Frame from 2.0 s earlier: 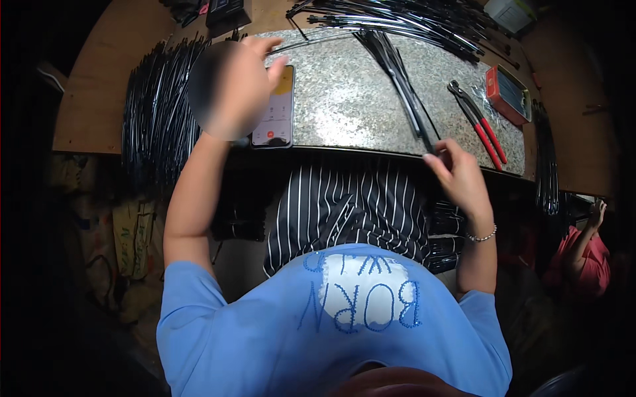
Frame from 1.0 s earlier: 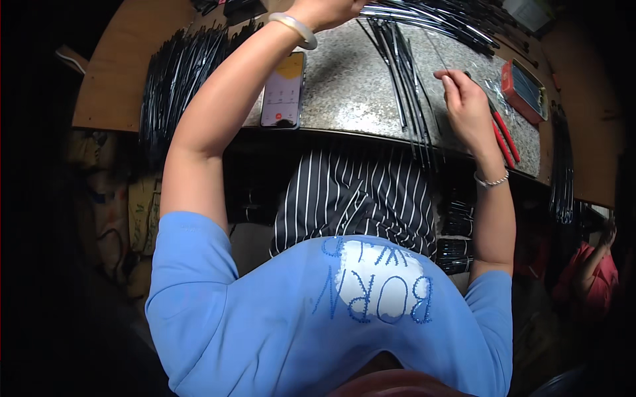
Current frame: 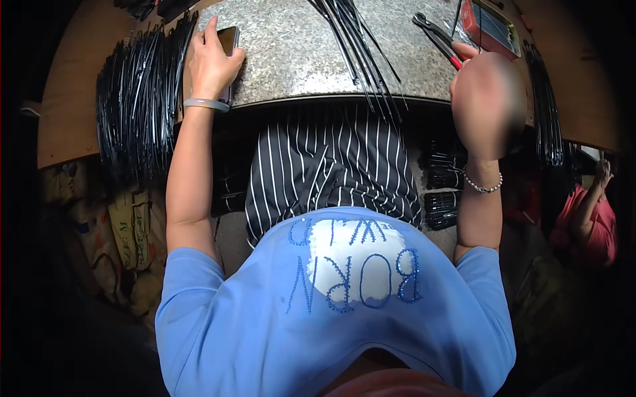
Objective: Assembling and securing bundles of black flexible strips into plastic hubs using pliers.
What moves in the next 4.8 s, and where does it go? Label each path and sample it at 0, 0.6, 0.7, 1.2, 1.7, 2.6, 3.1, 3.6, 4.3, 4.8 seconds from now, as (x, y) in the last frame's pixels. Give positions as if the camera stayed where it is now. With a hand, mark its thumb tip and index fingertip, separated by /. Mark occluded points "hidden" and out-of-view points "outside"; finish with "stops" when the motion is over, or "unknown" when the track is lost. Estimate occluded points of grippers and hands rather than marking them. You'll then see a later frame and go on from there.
bundle of thin black strips: (364, 48) (359, 45) (361, 42) (353, 37) (357, 42) (371, 33) (394, 11) outside outside (379, 9)
left hand: (237, 49)/(216, 20) (416, 148)/(419, 161) (430, 162)/(429, 180) (409, 175)/(392, 182) (395, 133)/(392, 147) (386, 113)/(387, 145) (407, 155)/(399, 164) (347, 23)/outside unknown
right hand: (468, 63)/(455, 44) (464, 81)/(450, 59) (464, 85)/(451, 64) (458, 73)/(434, 52) (468, 84)/(452, 66) (474, 73)/(454, 56) (420, 66)/(402, 60) (448, 60)/(441, 54) (422, 88)/(408, 79) (421, 101)/(401, 75)

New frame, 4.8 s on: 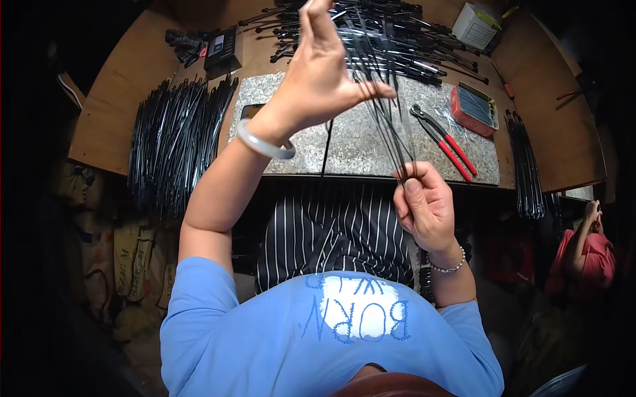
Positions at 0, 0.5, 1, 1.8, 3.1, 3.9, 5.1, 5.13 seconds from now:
bundle of thin black strips: (383, 104) (445, 75) (424, 77) (415, 78) (377, 138) stops
left hand: (380, 61)/outside (394, 195)/(386, 187) (416, 204)/(413, 211) (341, 57)/(273, 19) (378, 127)/(385, 113) (383, 146)/(409, 146) (378, 147)/(407, 147) (378, 147)/(407, 147)
right hand: (408, 180)/(395, 161) (471, 146)/(448, 117) (432, 125)/(424, 103) (452, 134)/(420, 112) (373, 140)/(369, 129) (479, 103)/(481, 101) unknown

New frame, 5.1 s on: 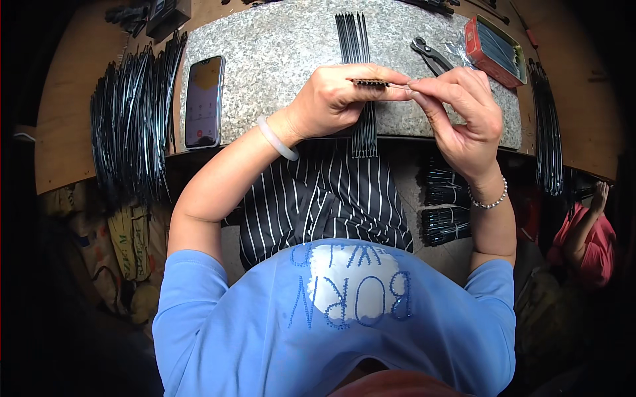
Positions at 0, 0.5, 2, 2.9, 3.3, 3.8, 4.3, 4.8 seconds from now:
bundle of thin black strips: (360, 85) hidden (363, 89) (362, 100) (365, 118) (319, 186) (305, 185) (306, 185)
thin silver wire: hidden (396, 85) (394, 94) (367, 157) (401, 187) (272, 254) (240, 259) (239, 259)
thin silver wire: hidden hidden hidden hidden hidden hidden (392, 123) (382, 113)

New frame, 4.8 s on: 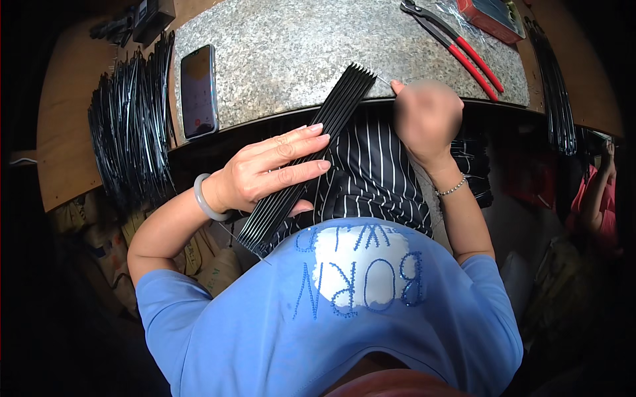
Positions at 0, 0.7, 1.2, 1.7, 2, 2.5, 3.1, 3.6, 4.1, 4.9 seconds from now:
bundle of thin black strips: (308, 159) (310, 170) (313, 173) (313, 172) (313, 172) (318, 173) (293, 185) (388, 118) (385, 114) (397, 111)
thin silver wire: (245, 243) (236, 249) (238, 247) (242, 248) (245, 248) (248, 248) (228, 253) (341, 163) (343, 159) (359, 150)
thin silver wire: (382, 79) (382, 90) (378, 89) (375, 87) (370, 84) (375, 86) (380, 117) (391, 82) (387, 79) (398, 83)
left hand: (311, 207)/(324, 168) (308, 219)/(320, 186) (310, 223)/(324, 194) unknown
right hand: (407, 104)/(394, 84) (400, 106)/(389, 89) (397, 103)/(385, 86) (396, 104)/(383, 86) (396, 103)/(381, 85) (390, 101)/(381, 85) (394, 142)/(413, 109) (358, 141)/(346, 134) (355, 133)/(343, 128) (366, 130)/(354, 125)

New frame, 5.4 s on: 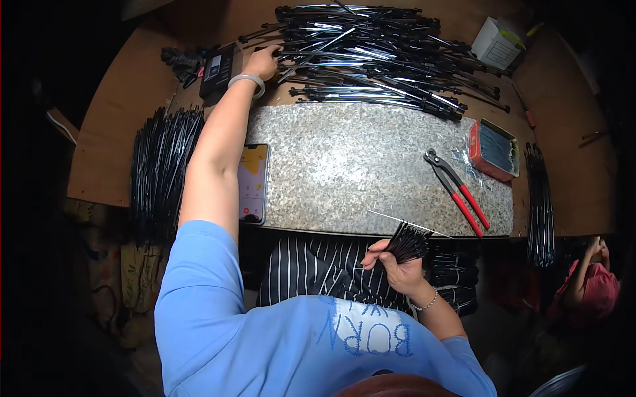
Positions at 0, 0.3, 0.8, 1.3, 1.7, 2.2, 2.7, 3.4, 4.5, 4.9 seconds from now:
bundle of thin black strips: (404, 246) (405, 244) (407, 246) (400, 246) (395, 248) (375, 239) (370, 243) (377, 227) (365, 238) (361, 236)
metal shaft with black plastic hub: hidden (327, 24) (319, 137) (313, 252) (321, 257) (329, 263) (342, 254) (355, 245) stops
thin silver wire: (370, 269) (370, 269) (369, 289) (352, 302) (345, 303) (333, 311) hidden hidden hidden hidden
thin silver wire: (409, 223) (409, 223) (415, 206) (403, 198) (396, 199) (361, 182) (354, 197) hidden hidden hidden
left hand: (275, 58)/(278, 46) (266, 3)/outside (177, 42)/(208, 15) (312, 201)/(331, 158) (319, 211)/(333, 162) (332, 224)/(335, 174) (343, 219)/(357, 183) (362, 207)/(368, 180) (352, 211)/(357, 183) (349, 203)/(360, 180)
right hand: (379, 254)/(370, 248) (380, 255)/(371, 248) (390, 255)/(379, 244) (383, 259)/(367, 248) (372, 259)/(361, 249) (354, 251)/(346, 245) (357, 243)/(352, 220) (358, 231)/(362, 210) (365, 234)/(360, 222) (361, 227)/(359, 216)

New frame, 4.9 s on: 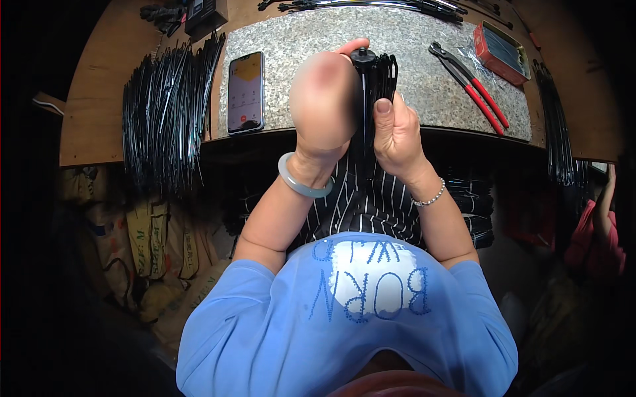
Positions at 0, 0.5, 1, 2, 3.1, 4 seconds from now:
bundle of thin black strips: (372, 109) (364, 107) (363, 118) (365, 121) (324, 121) (325, 111)
red-handled pliers: (469, 85) (469, 85) (469, 85) (469, 85) (469, 85) (427, 98)
metal shaft with black plastic hub: (363, 124) (354, 124) (357, 129) (363, 131) (330, 132) (329, 128)
thin silver wire: hidden (382, 63) hidden hidden (335, 85) (339, 66)
left hand: (352, 59)/(361, 41) (348, 61)/(354, 39) (352, 76)/(355, 48) (336, 75)/(364, 52) (362, 93)/(369, 80) (345, 71)/(354, 64)
right hand: (370, 103)/(366, 97) (366, 108)/(380, 92) (374, 112)/(376, 99) (378, 110)/(378, 111) (430, 105)/(444, 98) (465, 129)/(467, 113)

